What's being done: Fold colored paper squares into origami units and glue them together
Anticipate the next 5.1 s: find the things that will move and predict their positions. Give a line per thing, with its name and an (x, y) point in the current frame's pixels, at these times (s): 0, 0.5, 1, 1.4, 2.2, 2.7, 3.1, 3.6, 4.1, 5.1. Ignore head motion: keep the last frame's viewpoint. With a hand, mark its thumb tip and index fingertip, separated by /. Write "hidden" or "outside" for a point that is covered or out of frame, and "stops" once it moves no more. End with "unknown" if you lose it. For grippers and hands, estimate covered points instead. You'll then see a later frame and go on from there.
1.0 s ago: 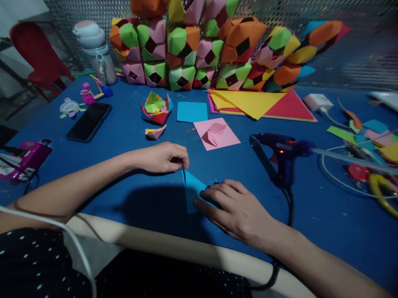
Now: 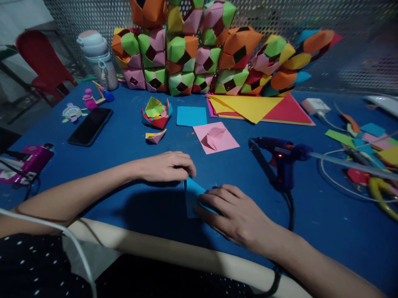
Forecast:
blue origami paper square: (195, 196) (194, 197) (194, 195) (188, 178) (208, 201) (212, 159) (217, 161) (222, 159) (216, 162) (210, 180)
left hand: (191, 178)/(196, 183) (188, 176)/(192, 181) (188, 172)/(192, 178) (209, 206)/(220, 195) (195, 192)/(193, 183) (205, 156)/(196, 155) (208, 163)/(201, 173) (215, 178)/(213, 154) (204, 165)/(202, 140) (191, 166)/(206, 157)
right hand: (209, 213)/(192, 210) (209, 215)/(193, 211) (210, 238)/(199, 216) (209, 250)/(200, 217) (256, 240)/(240, 230) (229, 167)/(221, 161) (233, 154)/(231, 165) (241, 153)/(235, 168) (238, 155)/(226, 159) (231, 175)/(227, 176)

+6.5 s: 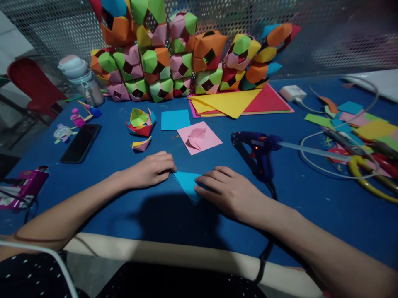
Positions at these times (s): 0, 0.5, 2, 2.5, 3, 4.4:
blue origami paper square: (190, 184) (190, 185) (196, 187) (191, 194) (198, 185) (204, 161)
left hand: (170, 171)/(176, 175) (170, 171)/(176, 176) (190, 191)/(187, 194) (187, 187)/(186, 181) (184, 187)/(171, 180) (198, 182)/(194, 154)
right hand: (204, 192)/(198, 192) (200, 195)/(203, 198) (207, 202)/(200, 202) (202, 192)/(186, 184) (236, 190)/(236, 195) (212, 164)/(222, 173)

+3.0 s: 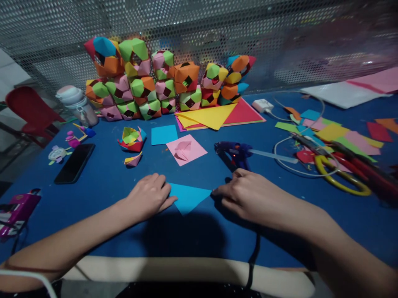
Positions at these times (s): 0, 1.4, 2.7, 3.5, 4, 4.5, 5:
blue origami paper square: (188, 195) (189, 172) (185, 181) (185, 186) (187, 186) (186, 196) (186, 200)
left hand: (176, 199)/(164, 193) (185, 192)/(181, 167) (179, 181)/(175, 176) (178, 183)/(176, 177) (176, 178)/(173, 172) (171, 188)/(182, 179) (171, 191)/(187, 183)
right hand: (222, 198)/(223, 203) (196, 175)/(206, 183) (194, 179)/(190, 176) (194, 178)/(194, 178) (198, 182)/(198, 184) (195, 189)/(187, 184) (199, 192)/(193, 194)

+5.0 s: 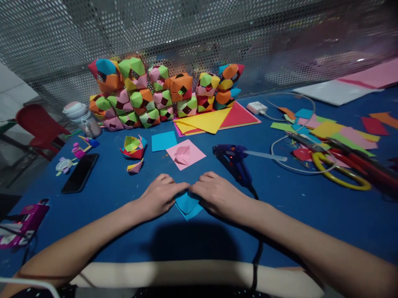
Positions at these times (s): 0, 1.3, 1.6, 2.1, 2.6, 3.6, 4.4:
blue origami paper square: (188, 204) (189, 189) (188, 191) (186, 187) (189, 193) (187, 200) (185, 204)
left hand: (173, 195)/(188, 187) (175, 184)/(176, 176) (175, 185)/(178, 182) (180, 181)/(180, 173) (178, 183)/(182, 176) (185, 187)/(187, 191) (185, 186)/(184, 191)
right hand: (200, 195)/(194, 197) (199, 187)/(188, 167) (198, 189)/(186, 176) (193, 182)/(193, 178) (193, 179)/(198, 178) (189, 182)/(185, 190) (187, 188)/(186, 187)

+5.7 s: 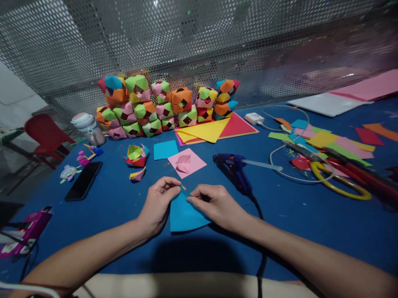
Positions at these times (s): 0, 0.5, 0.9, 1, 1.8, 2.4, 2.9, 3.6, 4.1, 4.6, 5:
blue origami paper square: (186, 213) (189, 209) (188, 210) (188, 211) (190, 210) (190, 208) (190, 199) (188, 203) (190, 204) (190, 210) (191, 219)
left hand: (182, 188)/(179, 184) (186, 197)/(190, 196) (184, 197)/(191, 195) (185, 197)/(191, 196) (184, 204)/(190, 197) (181, 196)/(191, 195) (184, 190)/(191, 185) (184, 192)/(188, 186) (185, 192)/(187, 187) (184, 197)/(189, 193) (188, 204)/(194, 204)
right hand: (190, 198)/(193, 205) (192, 193)/(190, 192) (197, 198)/(186, 199) (199, 200)/(186, 200) (195, 195)/(193, 198) (193, 197)/(192, 200) (197, 190)/(194, 192) (196, 193)/(195, 195) (194, 193)/(194, 197) (193, 197)/(194, 202) (192, 205)/(192, 210)

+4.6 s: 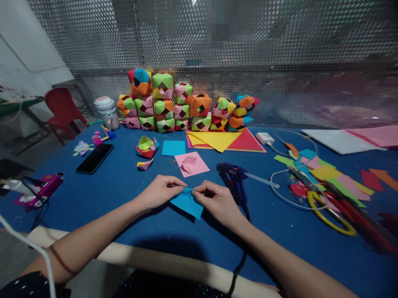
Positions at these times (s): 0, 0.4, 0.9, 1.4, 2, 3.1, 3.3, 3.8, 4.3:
blue origami paper square: (188, 202) (188, 209) (188, 203) (186, 204) (187, 210) (188, 214) (188, 211) (190, 208) (188, 199)
left hand: (186, 189)/(190, 188) (189, 196)/(193, 198) (187, 192)/(190, 190) (189, 191)/(191, 191) (191, 195)/(189, 204) (190, 203)/(189, 208) (188, 202)/(192, 205) (188, 197)/(192, 202) (184, 190)/(180, 192)
right hand: (194, 192)/(193, 196) (192, 198)/(191, 202) (193, 192)/(193, 195) (195, 189)/(192, 195) (196, 194)/(192, 200) (195, 196)/(194, 202) (196, 195)/(194, 201) (198, 194)/(197, 200) (193, 192)/(194, 182)

